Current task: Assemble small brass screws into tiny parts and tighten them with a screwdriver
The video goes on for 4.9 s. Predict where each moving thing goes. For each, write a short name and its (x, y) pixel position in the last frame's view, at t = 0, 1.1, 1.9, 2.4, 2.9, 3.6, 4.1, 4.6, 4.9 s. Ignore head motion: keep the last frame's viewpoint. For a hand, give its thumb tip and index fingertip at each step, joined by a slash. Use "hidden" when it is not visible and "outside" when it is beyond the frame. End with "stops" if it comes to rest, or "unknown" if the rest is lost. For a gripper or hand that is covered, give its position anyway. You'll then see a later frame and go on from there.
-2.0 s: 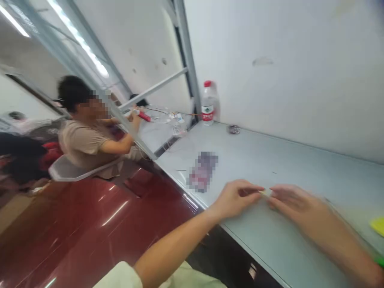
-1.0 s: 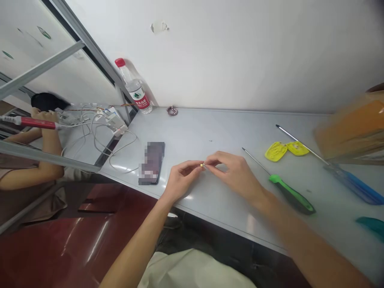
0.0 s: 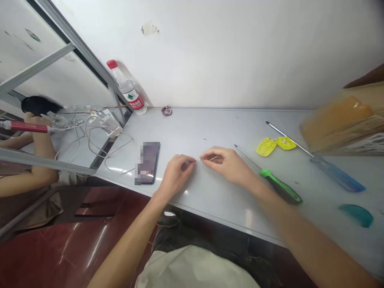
green and black screwdriver: (270, 176) (270, 176) (270, 176) (270, 176) (270, 176) (270, 176) (277, 178) (235, 205) (234, 204)
small brass terminal pin: (200, 159) (202, 162) (203, 167) (202, 168) (202, 168) (224, 160) stops
left hand: (194, 164)/(197, 162) (200, 167)/(203, 164) (202, 170)/(203, 168) (202, 170)/(203, 169) (200, 171)/(202, 165) (194, 163)/(196, 162) (193, 162)/(196, 162) (186, 173)/(186, 172) (191, 176)/(191, 175)
right hand: (203, 161)/(200, 160) (204, 165)/(203, 162) (211, 167)/(204, 166) (209, 168)/(203, 169) (210, 167)/(203, 165) (257, 153)/(260, 149) (271, 180)/(276, 170) (240, 209)/(235, 199) (240, 209)/(234, 200)

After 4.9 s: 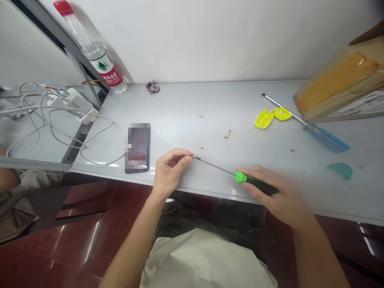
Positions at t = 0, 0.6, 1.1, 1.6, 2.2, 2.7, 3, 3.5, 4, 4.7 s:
green and black screwdriver: (242, 178) (266, 153) (274, 150) stops
left hand: (192, 156)/(191, 155) (193, 153)/(196, 152) (202, 148)/(203, 148) (199, 146)/(201, 145) (204, 149)/(206, 149) (201, 147)/(201, 152) (201, 147)/(200, 152) (202, 150)/(204, 149) (202, 150)/(204, 148) (204, 151)/(206, 151)
right hand: (244, 182)/(237, 174) (254, 152)/(256, 143) (208, 149)/(207, 148) (212, 143)/(211, 148) (210, 149)/(206, 151) (207, 148)/(203, 146) (204, 151)/(204, 144) (216, 141)/(214, 130) (214, 146)/(212, 135) (209, 148)/(209, 141)

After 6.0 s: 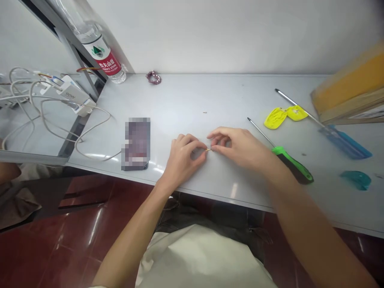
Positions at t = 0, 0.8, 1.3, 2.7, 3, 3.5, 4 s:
green and black screwdriver: (282, 153) (282, 153) (282, 153) (302, 164) (261, 181) (256, 182) (256, 182)
left hand: (205, 151)/(207, 150) (203, 151)/(206, 150) (202, 151)/(206, 150) (197, 156)/(195, 154) (198, 159)/(198, 160) (201, 163)/(200, 166) (201, 163)/(200, 166)
right hand: (217, 146)/(207, 140) (215, 147)/(206, 143) (215, 146)/(206, 144) (297, 171)/(286, 160) (256, 184)/(248, 178) (254, 184)/(247, 179) (253, 184)/(247, 180)

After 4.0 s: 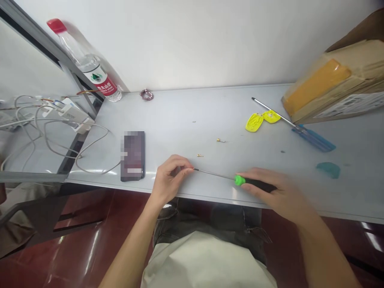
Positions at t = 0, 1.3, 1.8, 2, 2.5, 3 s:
green and black screwdriver: (242, 181) (269, 161) (249, 147) (237, 139) (231, 141) (223, 141)
left hand: (192, 168)/(192, 170) (195, 163)/(196, 154) (197, 157)/(199, 155) stops
right hand: (241, 183)/(236, 180) (271, 169)/(266, 159) unknown

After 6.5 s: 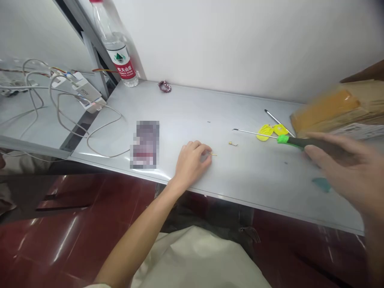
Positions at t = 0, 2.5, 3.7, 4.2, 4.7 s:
left hand: (208, 155)/(211, 154) (204, 147)/(208, 145) (203, 150)/(208, 148) (205, 149)/(209, 148) (209, 156)/(214, 153)

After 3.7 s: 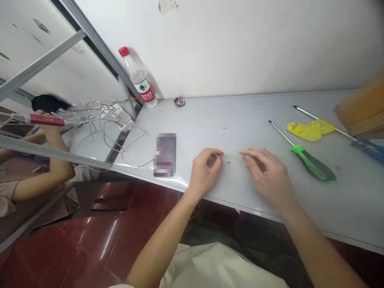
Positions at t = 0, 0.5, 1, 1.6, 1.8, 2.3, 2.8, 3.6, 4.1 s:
small brass terminal pin: (228, 162) (228, 162) (229, 160) (235, 163) stops
left hand: (219, 157)/(224, 156) (220, 156)/(224, 155) (227, 163)/(231, 160) (232, 165)/(237, 163) (232, 165)/(237, 163) (232, 165)/(238, 164) (234, 168)/(238, 167) (230, 166)/(235, 163) (230, 166)/(235, 164)
right hand: (246, 156)/(239, 154) (245, 157)/(239, 154) (244, 157)/(242, 155) (240, 164)/(240, 160) (239, 164)/(238, 161) (238, 164)/(238, 159) (238, 166)/(237, 159) (245, 163)/(244, 156) (243, 166)/(244, 157)

